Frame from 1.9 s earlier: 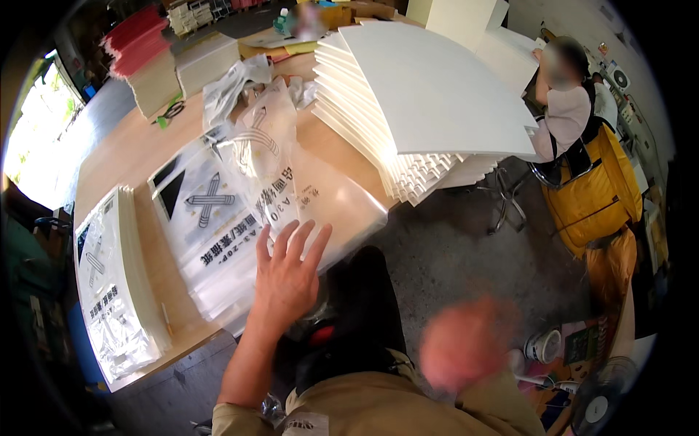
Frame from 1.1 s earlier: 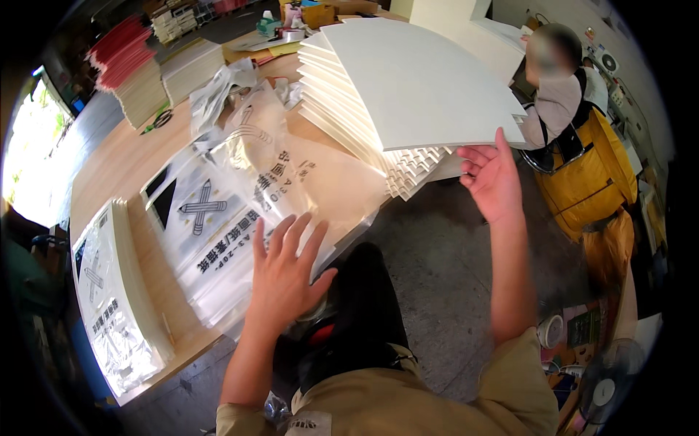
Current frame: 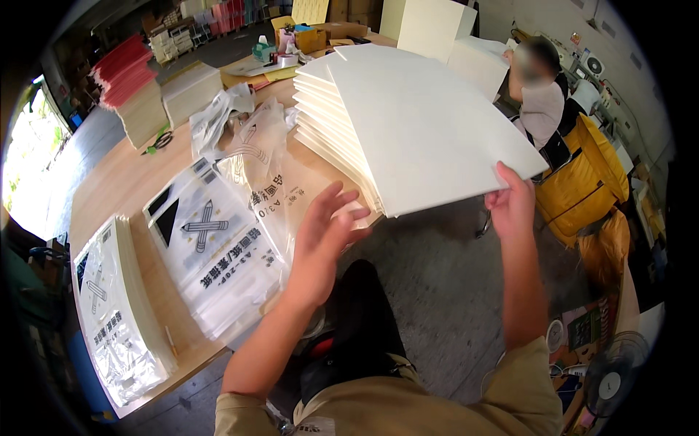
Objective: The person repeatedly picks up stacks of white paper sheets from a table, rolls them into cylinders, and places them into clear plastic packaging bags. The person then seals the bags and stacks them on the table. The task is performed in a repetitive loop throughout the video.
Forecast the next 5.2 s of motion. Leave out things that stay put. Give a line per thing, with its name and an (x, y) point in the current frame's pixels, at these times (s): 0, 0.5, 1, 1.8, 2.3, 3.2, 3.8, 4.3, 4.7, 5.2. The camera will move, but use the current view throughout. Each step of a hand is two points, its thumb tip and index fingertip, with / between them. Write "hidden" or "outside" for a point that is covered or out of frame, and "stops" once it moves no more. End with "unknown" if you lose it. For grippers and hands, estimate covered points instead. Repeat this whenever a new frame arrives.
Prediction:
stack of white paper sheets: (428, 129) (433, 176) (441, 189) (434, 202) (408, 228) (387, 253) (406, 265) (384, 265) (380, 252) (359, 217)
clear printed plastic bag: (273, 174) (273, 174) (273, 174) (273, 174) (273, 174) (273, 174) (273, 174) (282, 198) (302, 202) (316, 194)
left hand: (342, 208)/(343, 184) (390, 176)/(391, 169) (384, 179)/(380, 161) (389, 272)/(382, 226) (433, 319)/(377, 241) (407, 295)/(385, 265) (281, 255)/(260, 241) (325, 229)/(321, 229) (409, 285)/(415, 267) (396, 332)/(431, 306)
right hand: (504, 161)/(497, 160) (558, 225)/(514, 212) (504, 178)/(491, 169) (464, 283)/(467, 243) (424, 337)/(434, 275) (421, 312)/(422, 287) (455, 314)/(457, 301) (436, 301)/(438, 281) (421, 289)/(425, 272) (382, 254)/(373, 246)

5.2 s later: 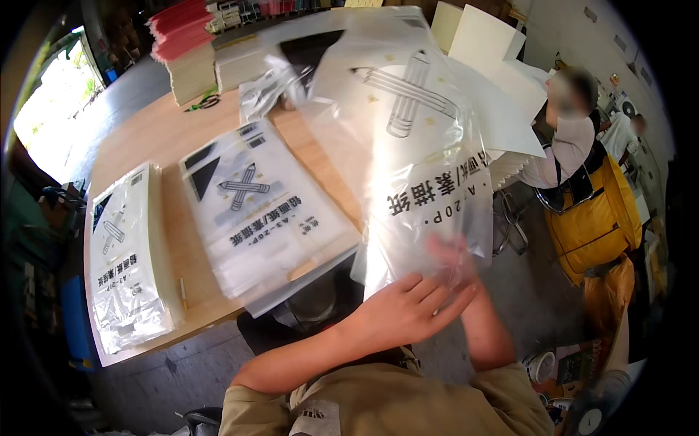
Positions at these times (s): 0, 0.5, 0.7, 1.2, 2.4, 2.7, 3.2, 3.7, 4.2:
stack of white paper sheets: (413, 196) (379, 199) (365, 197) (335, 174) (285, 195) (282, 206) (292, 173) (304, 190) (310, 180)
clear printed plastic bag: (406, 153) (392, 152) (379, 155) (345, 155) (291, 167) (281, 174) (289, 141) (294, 158) (292, 163)
left hand: (432, 307)/(470, 283) (356, 311)/(311, 237) (348, 300)/(320, 247) (297, 298)/(295, 284) (164, 227)/(168, 208) (216, 223)/(216, 201) (306, 268)/(262, 243) (302, 233)/(272, 207) (289, 248)/(284, 251)
right hand: (424, 237)/(415, 229) (404, 221)/(399, 206) (401, 212)/(383, 203) (355, 182)/(351, 179) (329, 202)/(316, 191) (341, 205)/(323, 190) (288, 176)/(296, 168) (293, 187)/(299, 177) (308, 176)/(318, 161)

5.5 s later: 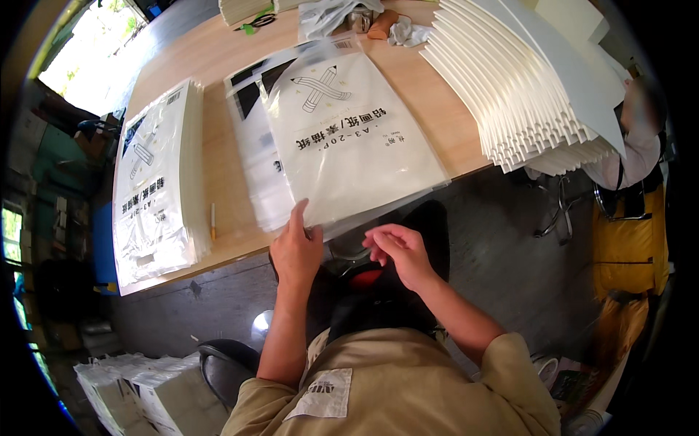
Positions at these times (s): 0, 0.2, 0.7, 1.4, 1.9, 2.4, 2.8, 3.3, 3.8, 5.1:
stack of white paper sheets: (347, 133) (347, 133) (354, 128) (350, 128) (351, 126) (283, 106) (139, 162) (134, 189) (149, 177) (149, 176)
clear printed plastic bag: (345, 131) (350, 131) (354, 128) (349, 126) (351, 128) (285, 116) (140, 169) (136, 195) (153, 183) (148, 182)
pile of empty printed plastic bags: (260, 158) (260, 158) (260, 158) (260, 158) (260, 158) (260, 158) (260, 158) (260, 158) (260, 158) (332, 143)
left hand: (313, 232)/(304, 201) (313, 220)/(311, 187) (325, 210)/(327, 200) (376, 188)/(380, 171) (410, 210)/(412, 199) (345, 242)/(342, 216) (145, 254)/(144, 242) (139, 278)/(134, 267) (128, 223)/(118, 228) (316, 239)/(321, 229)
right hand: (376, 236)/(367, 236) (356, 228)/(344, 221) (362, 206)/(351, 206) (380, 183)/(376, 184) (377, 180)/(370, 180) (314, 159)/(312, 147) (144, 202)/(147, 211) (198, 306)/(194, 308) (175, 204)/(191, 167) (392, 220)/(392, 200)

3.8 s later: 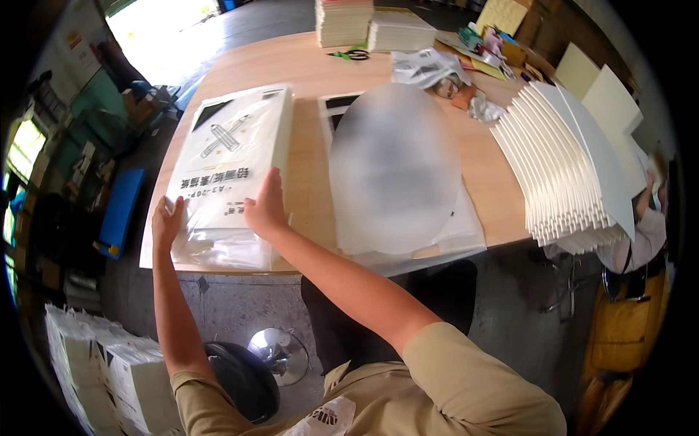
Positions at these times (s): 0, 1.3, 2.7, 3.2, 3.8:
pile of empty printed plastic bags: (399, 180) (428, 194) (398, 175) (415, 176) (414, 176)
left hand: (180, 198)/(163, 197) (386, 272)/(394, 264) (361, 198)/(345, 170) (393, 250)/(395, 239) (390, 236)/(377, 231)
right hand: (246, 199)/(274, 169) (450, 270)/(455, 254) (433, 200)/(436, 173) (441, 242)/(441, 224) (419, 244)/(415, 235)

